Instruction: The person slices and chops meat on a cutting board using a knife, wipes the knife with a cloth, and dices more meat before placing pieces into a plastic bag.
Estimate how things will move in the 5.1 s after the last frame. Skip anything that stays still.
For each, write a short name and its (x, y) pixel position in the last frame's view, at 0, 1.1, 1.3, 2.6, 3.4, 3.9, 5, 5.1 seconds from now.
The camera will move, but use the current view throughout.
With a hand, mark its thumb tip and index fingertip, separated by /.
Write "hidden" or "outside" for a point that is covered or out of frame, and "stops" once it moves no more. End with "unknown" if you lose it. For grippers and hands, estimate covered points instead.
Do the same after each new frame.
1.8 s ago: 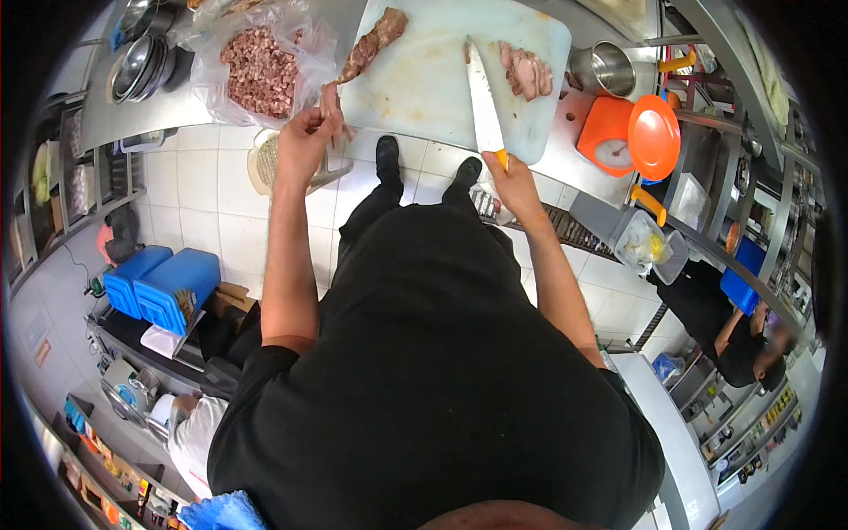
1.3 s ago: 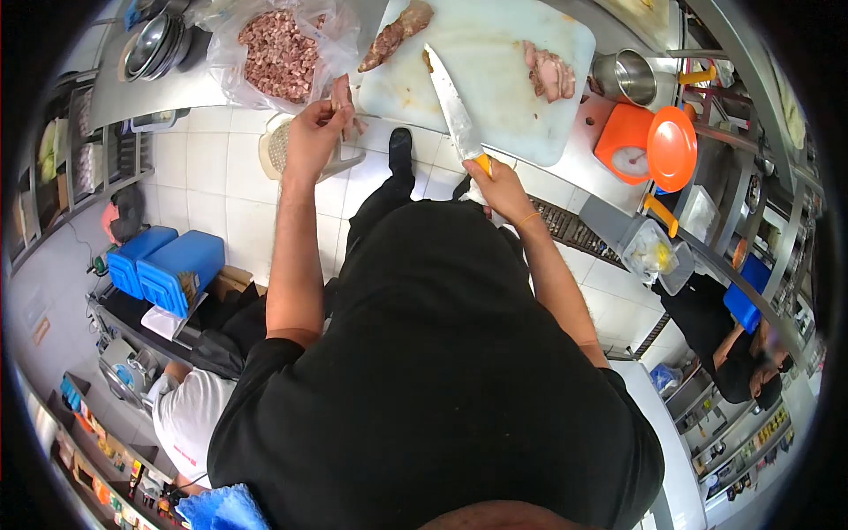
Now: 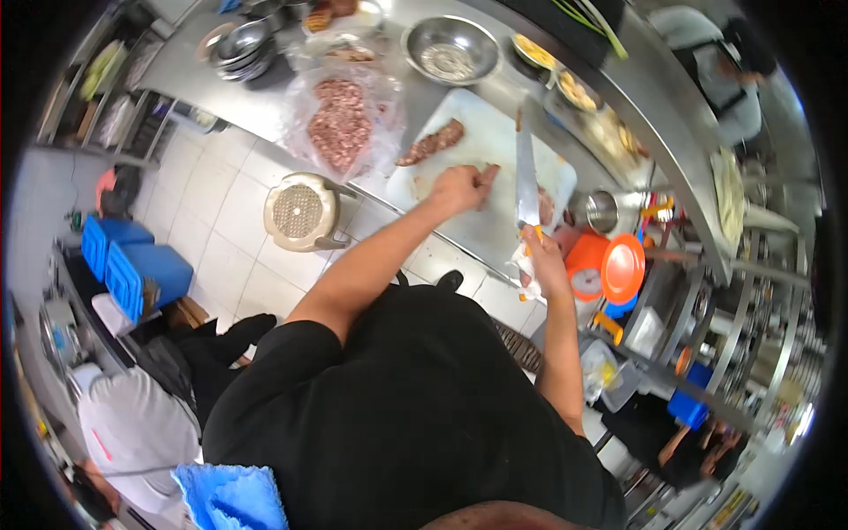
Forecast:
yellow-handled knife: (526, 179) (380, 64) (385, 76) (563, 242) (506, 170) (511, 165) (514, 168) (514, 177)
blue cloth: (231, 5) (231, 5) (231, 5) (231, 5) (231, 5) outside (213, 22) (193, 36)
white rag: (526, 272) (459, 164) (447, 148) hidden hidden hidden hidden hidden
left hand: (496, 186)/(480, 191) (300, 191)/(292, 181) (299, 185)/(292, 176) (495, 205)/(496, 195) (177, 58)/(167, 60) (214, 12)/(212, 8) (204, 26)/(202, 34) (184, 34)/(186, 43)
right hand: (527, 227)/(517, 243) (406, 96)/(424, 90) (402, 104)/(419, 106) (558, 284)/(547, 290) (507, 208)/(498, 219) (486, 194)/(487, 212) (478, 189)/(480, 208) (482, 203)/(483, 221)

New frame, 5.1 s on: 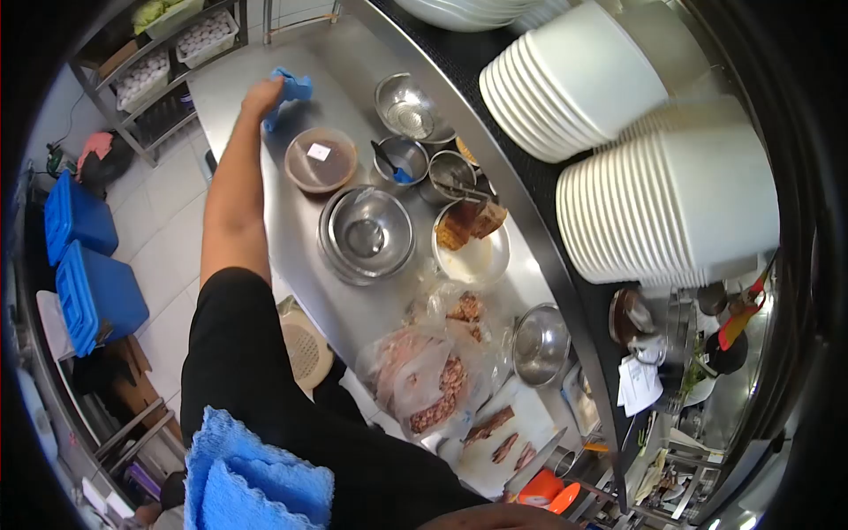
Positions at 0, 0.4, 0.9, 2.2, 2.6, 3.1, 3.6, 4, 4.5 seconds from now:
yellow-handled knife: (534, 466) (524, 460) (528, 472) (504, 492) (528, 477) (512, 475) (521, 488) (519, 491) (512, 486)
blue cloth: (288, 93) (196, 331) (415, 519) (407, 433) (461, 474) (479, 481) (431, 469) (464, 484) (475, 500)
white rag: hidden hidden (501, 513) (503, 529) (504, 518) (490, 520) (509, 524) outside (488, 524)
left hand: (279, 80)/(271, 90) (145, 315)/(165, 286) (415, 508)/(427, 488) (410, 438)/(420, 417) (461, 483)/(472, 460) (487, 488)/(501, 477) (436, 467)/(446, 455) (461, 477)/(465, 464) (471, 490)/(474, 479)
right hand: (509, 479)/(502, 485) (501, 490)/(493, 491) (511, 504)/(505, 500) (504, 518)/(496, 515) (515, 506)/(502, 501) (503, 502)/(489, 500) (518, 515)/(508, 513) (509, 516)/(500, 515) (502, 510)/(490, 510)

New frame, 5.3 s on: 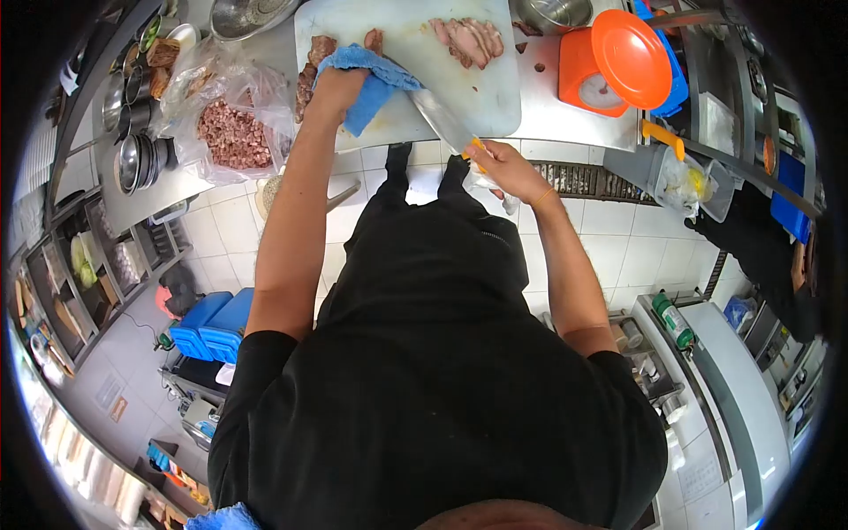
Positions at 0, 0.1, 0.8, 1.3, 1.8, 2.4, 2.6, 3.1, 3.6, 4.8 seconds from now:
yellow-handled knife: (441, 119) (449, 118) (491, 89) (455, 98) (399, 105) (393, 106) (381, 137) (397, 175) (445, 68) (391, 179)
blue cloth: (371, 79) (378, 79) (341, 125) (300, 172) (308, 203) (331, 182) (334, 178) (336, 177) (340, 173) (327, 177)
small bunch of meat slices: (374, 41) (374, 41) (419, 42) (431, 37) stops
white rag: (496, 191) (498, 191) hidden hidden (452, 190) (474, 192) (465, 201) (494, 183) (525, 165) (461, 212)
left hand: (369, 70)/(371, 61) (377, 69)/(380, 60) (322, 117)/(343, 95) (277, 169)/(301, 145) (284, 195)/(303, 178) (310, 178)/(327, 163) (312, 171)/(329, 156) (327, 177)/(328, 160) (330, 173)/(331, 157) (323, 173)/(318, 156)
right hand: (468, 150)/(469, 166) (476, 154)/(477, 167) (511, 155)/(529, 167) (471, 152)/(492, 163) (423, 148)/(439, 159) (423, 147)/(442, 152) (417, 171)/(440, 174) (430, 193)/(453, 179) (472, 114)/(493, 124) (424, 205)/(444, 192)

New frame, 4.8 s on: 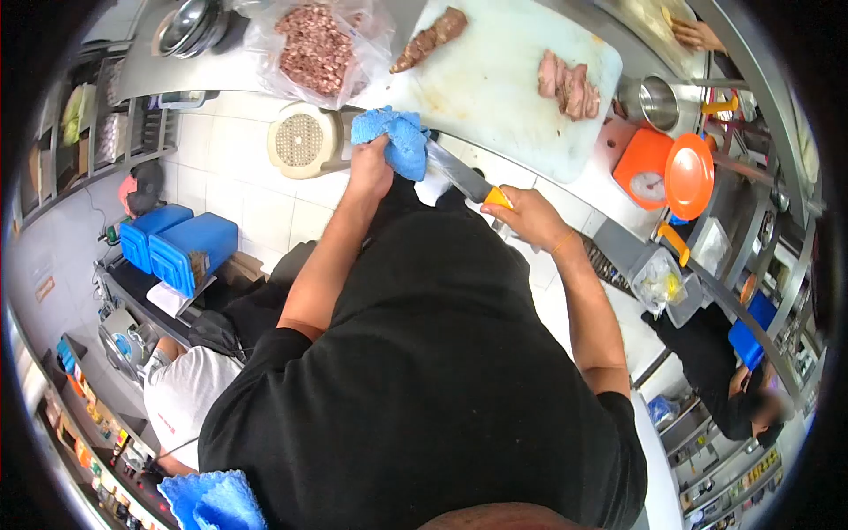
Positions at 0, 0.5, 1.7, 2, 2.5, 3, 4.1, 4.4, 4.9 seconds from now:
yellow-handled knife: (458, 172) (501, 128) (585, 150) (588, 153) (577, 148) (559, 124) (533, 64) (529, 91) (519, 65)
blue cloth: (396, 138) (207, 114) (234, 63) stops
small bunch of meat slices: (549, 74) (549, 74) (560, 83) (554, 88) (529, 90) (525, 88) (522, 87) stops
left hand: (393, 132)/(395, 114) (194, 106)/(193, 94) (558, 68)/(570, 61) (554, 75)/(560, 65) (515, 76)/(524, 57) (515, 79)/(525, 64) (515, 80)/(521, 70) (506, 77)/(512, 66) (506, 77)/(510, 67)
right hand: (483, 210)/(498, 207) (523, 189)/(535, 191) (581, 207)/(590, 218) (589, 208)/(600, 214) (575, 210)/(589, 218) (561, 187)/(575, 196) (535, 115)/(553, 119) (535, 147)/(554, 149) (524, 115)/(541, 117)

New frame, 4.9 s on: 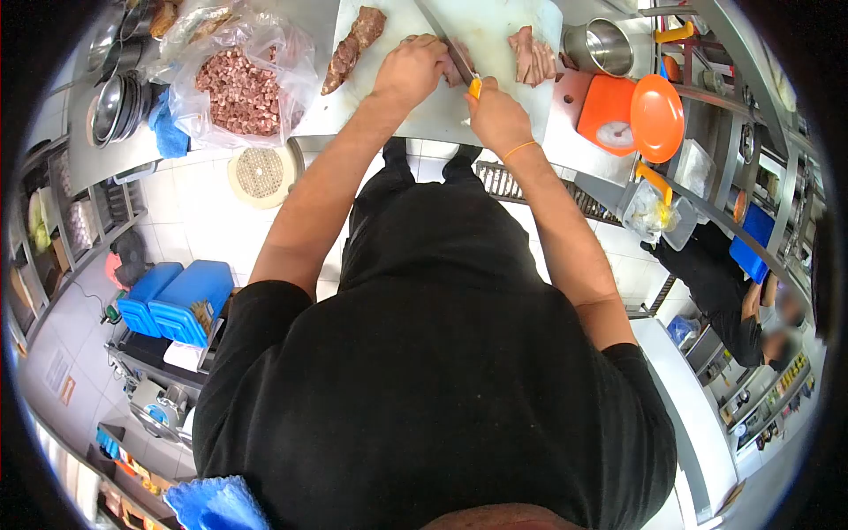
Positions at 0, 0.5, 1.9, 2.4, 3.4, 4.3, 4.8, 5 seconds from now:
yellow-handled knife: (450, 48) (450, 57) (496, 68) (478, 86) (492, 80) (481, 80) (472, 58) (477, 85)
small bunch of meat slices: (454, 65) (458, 63) (461, 64) (459, 80) (472, 92) stops
left hand: (440, 64)/(442, 52) (433, 58)/(437, 52) (432, 55)/(454, 34) (437, 80)/(457, 60) (474, 96)/(473, 75) (468, 90)/(466, 81) (464, 90)/(467, 78) (461, 91)/(462, 79)
right hand: (469, 99)/(487, 95) (463, 107)/(483, 103) (504, 131)/(520, 130) (500, 143)/(515, 140) (504, 134)/(522, 135) (497, 137)/(514, 135) (485, 114)/(502, 112) (490, 142)/(507, 142)

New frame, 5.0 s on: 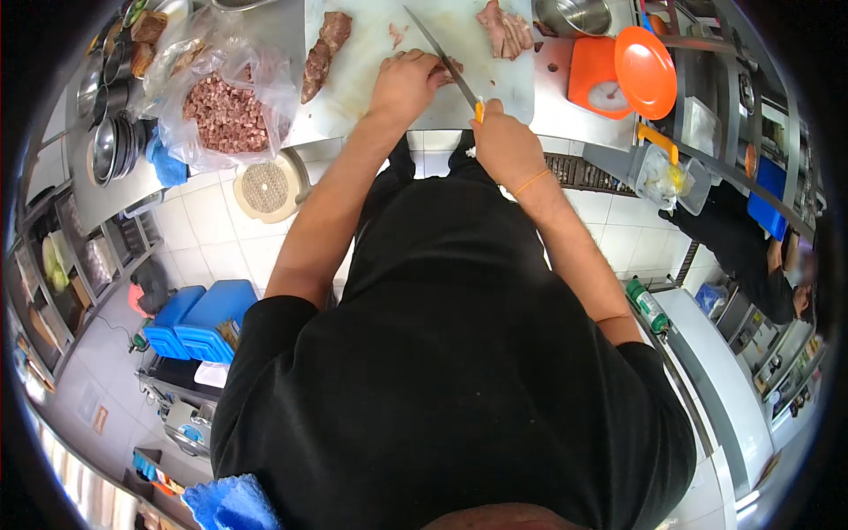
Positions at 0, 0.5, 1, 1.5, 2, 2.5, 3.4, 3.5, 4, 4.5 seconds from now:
yellow-handled knife: (449, 66) (439, 50) (433, 47) (425, 43) (419, 46) (420, 61) (430, 76) (426, 80) (422, 84) (408, 61)
small bunch of meat slices: (445, 73) (444, 73) (441, 72) (442, 71) (442, 70) (438, 73) (428, 78) stops
left hand: (437, 76)/(436, 64) (433, 77)/(433, 68) (427, 78)/(428, 66) (423, 78)/(424, 69) (418, 82)/(421, 72) (415, 81)/(418, 72) (403, 72)/(407, 65) (404, 74)/(408, 66) (405, 80)/(407, 72) (402, 84)/(404, 76)
right hand: (473, 121)/(491, 118) (462, 104)/(481, 101) (452, 98)/(472, 93) (445, 95)/(466, 90) (436, 100)/(456, 95) (433, 114)/(453, 110) (451, 134)/(475, 130) (447, 137)/(470, 132) (444, 140)/(465, 134) (435, 116)/(456, 109)

